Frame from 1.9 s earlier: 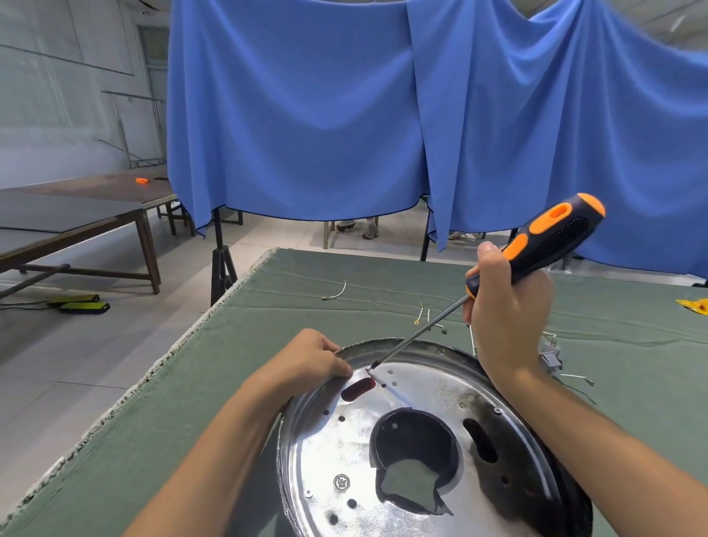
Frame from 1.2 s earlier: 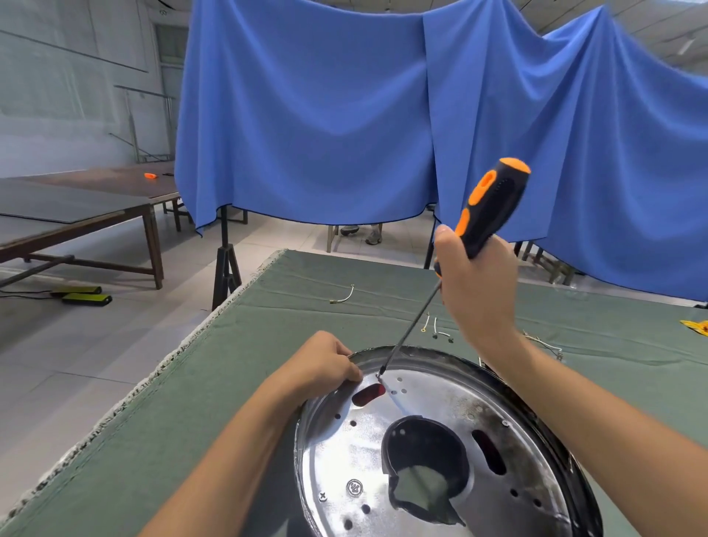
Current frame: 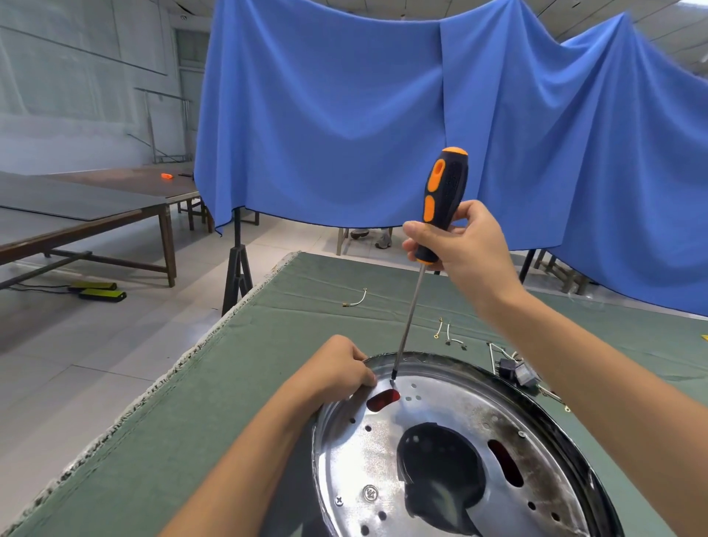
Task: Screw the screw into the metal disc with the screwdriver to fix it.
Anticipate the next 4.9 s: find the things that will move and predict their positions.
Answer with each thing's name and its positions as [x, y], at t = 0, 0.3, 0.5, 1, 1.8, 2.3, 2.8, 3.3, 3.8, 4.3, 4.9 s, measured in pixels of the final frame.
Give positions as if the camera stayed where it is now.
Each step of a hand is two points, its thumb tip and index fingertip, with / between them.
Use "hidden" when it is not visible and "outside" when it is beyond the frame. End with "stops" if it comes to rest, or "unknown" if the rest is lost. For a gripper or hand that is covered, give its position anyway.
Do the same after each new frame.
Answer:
black and orange screwdriver: [429, 244] [434, 242] [430, 242] [428, 245] [432, 255] [429, 254] [425, 255] [441, 255] [449, 255] [453, 259] [443, 257]
red round base with metal disc: [456, 474] [456, 473] [454, 473] [452, 464] [448, 462] stops
left hand: [372, 378]/[368, 385] [369, 379]/[363, 386] [370, 379]/[365, 385] [370, 379]/[364, 386] [371, 379]/[361, 384] stops
right hand: [405, 221]/[436, 214] [428, 195]/[419, 219] [409, 200]/[421, 214] [428, 179]/[430, 145] [406, 190]/[443, 196] [411, 199]/[441, 208] [415, 209]/[422, 204] [420, 200]/[460, 202] [438, 213]/[450, 177] [435, 206]/[456, 203] [429, 210]/[456, 197]

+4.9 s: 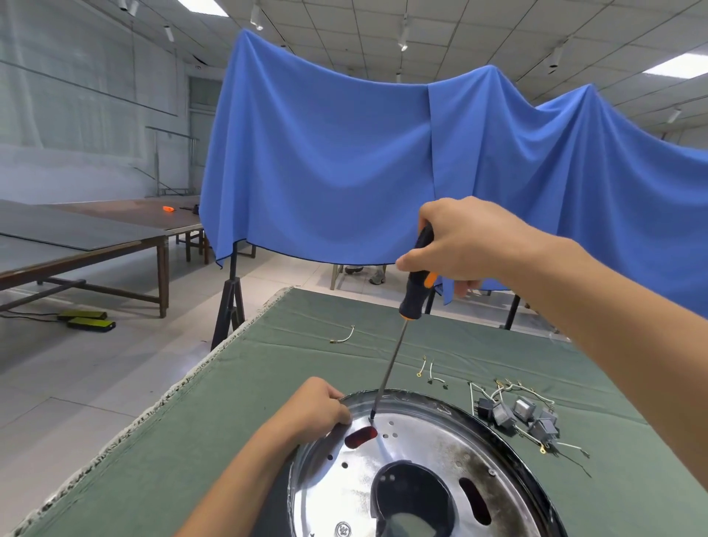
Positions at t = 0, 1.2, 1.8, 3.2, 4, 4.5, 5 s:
black and orange screwdriver: [414, 301] [418, 302] [424, 311] [405, 305] [410, 307] [405, 308] [413, 307]
right hand: [401, 259]/[425, 249] [412, 266]/[430, 261] [405, 268]/[434, 268] [395, 256]/[417, 264] [405, 263]/[427, 259] [398, 265]/[422, 261] [414, 251]/[439, 258]

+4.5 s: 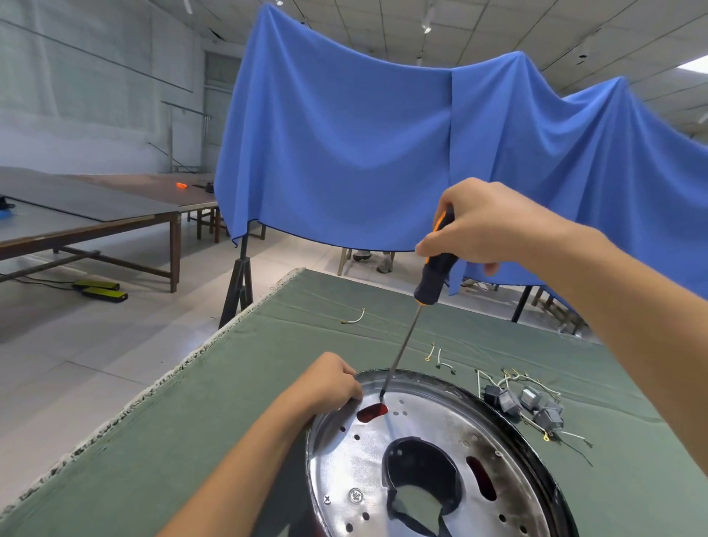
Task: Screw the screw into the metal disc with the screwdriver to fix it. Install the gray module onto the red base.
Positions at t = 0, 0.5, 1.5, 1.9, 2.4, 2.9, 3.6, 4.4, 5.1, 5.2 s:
black and orange screwdriver: [430, 286] [438, 285] [431, 281] [425, 282] [458, 245] [491, 386] [483, 401] stops
red round base with metal disc: [434, 478] [435, 478] [430, 477] [434, 482] [437, 478] [408, 453] [388, 394] [387, 323] [376, 364] [377, 371]
left hand: [355, 395]/[349, 395] [356, 395]/[350, 396] [353, 395]/[347, 393] [353, 398]/[378, 391] [357, 398]/[339, 393] [326, 385]/[318, 385] [296, 363]/[304, 362] [292, 305]/[330, 319] [319, 330]/[330, 351] [316, 331]/[327, 359]
right hand: [422, 246]/[446, 243] [438, 233]/[464, 240] [425, 239]/[453, 235] [416, 235]/[440, 226] [484, 202]/[505, 209] [506, 392]/[522, 387] [486, 347]/[463, 376] [386, 346]/[419, 271] [363, 414]/[356, 346] [365, 420]/[353, 357]

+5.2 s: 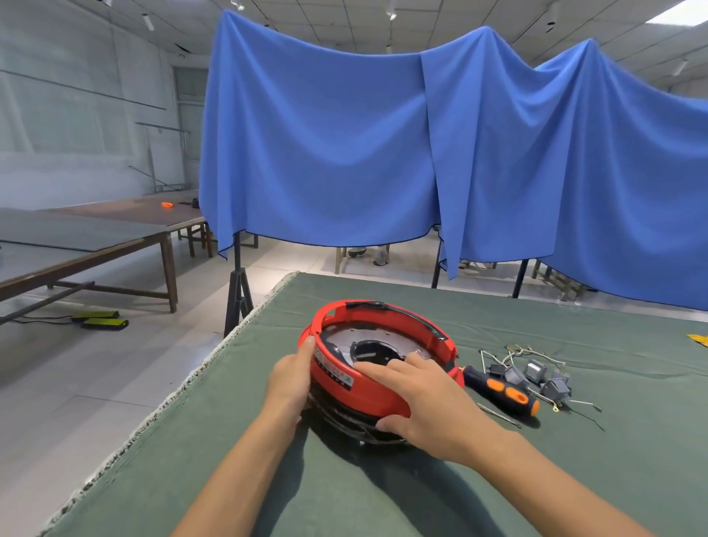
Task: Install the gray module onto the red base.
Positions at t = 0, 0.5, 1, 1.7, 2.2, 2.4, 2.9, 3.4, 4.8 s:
red round base with metal disc: [378, 365] [394, 381] [358, 387] [359, 376] [380, 369] [381, 366] [383, 367] [382, 364] [386, 369]
gray switch module: [514, 376] [514, 376] [514, 376] [514, 376] [518, 374] [519, 373] [518, 371] [497, 341] [459, 374]
left hand: [313, 334]/[327, 360] [354, 352]/[356, 367] [404, 372]/[387, 392] [414, 383]/[371, 399] [430, 370]/[409, 395] [425, 367]/[410, 392] [426, 367]/[410, 389] [428, 368]/[413, 390] [355, 379]/[370, 374]
right hand: [371, 416]/[352, 355] [441, 412]/[407, 402] [420, 420]/[404, 402] [428, 404]/[406, 370] [517, 372]/[503, 362] [517, 373]/[511, 367] [511, 371]/[511, 362] [507, 343]/[481, 334] [465, 375]/[444, 362]

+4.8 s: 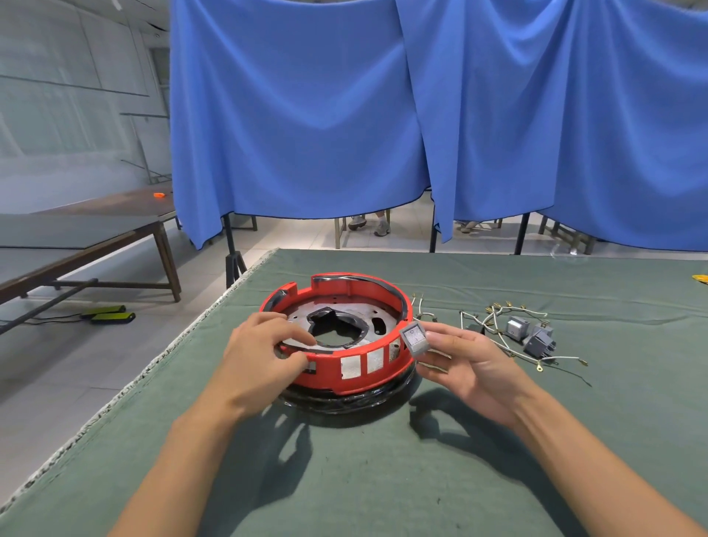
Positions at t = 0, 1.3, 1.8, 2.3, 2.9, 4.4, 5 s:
red round base with metal disc: [340, 340] [334, 328] [330, 328] [331, 327] [332, 328] [342, 335] [344, 335]
gray switch module: [415, 339] [372, 354] [381, 349] [373, 346] [373, 353] [366, 362] [365, 361]
left hand: [305, 354]/[322, 346] [319, 333]/[332, 329] [371, 345]/[370, 329] [381, 352]/[377, 327] [334, 359]/[362, 330] [370, 349]/[370, 337] [358, 367]/[363, 335]
right hand: [424, 339]/[404, 328] [373, 358]/[379, 340] [391, 353]/[385, 332] [383, 355]/[374, 343] [376, 358]/[376, 345] [375, 346]/[370, 335] [372, 373]/[374, 343]

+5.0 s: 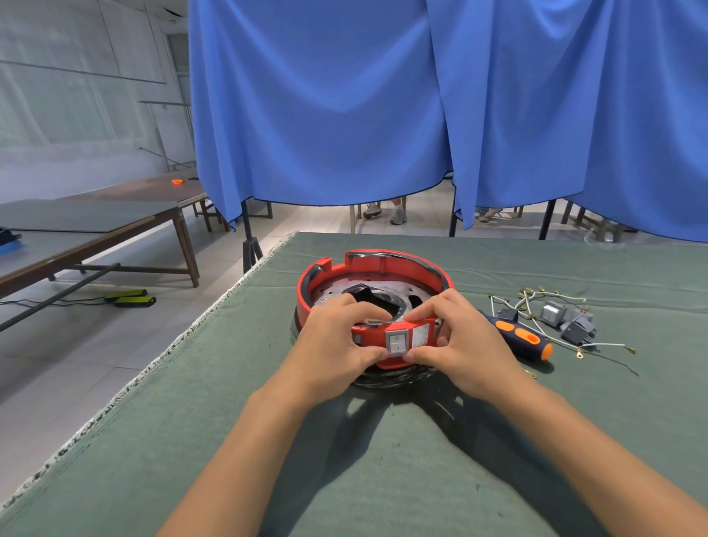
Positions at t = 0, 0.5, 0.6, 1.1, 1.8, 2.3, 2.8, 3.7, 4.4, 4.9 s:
gray switch module: [552, 313] [552, 313] [552, 313] [552, 313] [548, 303] [436, 311] [429, 311] [420, 320] [414, 340] [416, 338]
left hand: [389, 347]/[394, 314] [415, 331]/[409, 316] [421, 333]/[410, 323] [434, 324]/[422, 328] [434, 327]/[421, 329] [420, 321]/[421, 299] [420, 324]/[428, 300] [385, 313]/[400, 311] [377, 312]/[399, 317] [405, 325]/[410, 313]
right hand: [402, 354]/[405, 323] [420, 337]/[411, 315] [439, 322]/[436, 308] [550, 317]/[558, 292] [529, 302]/[530, 289] [426, 315]/[429, 295] [435, 326]/[417, 290] [416, 321]/[418, 296] [415, 344]/[416, 324] [417, 339]/[423, 332]

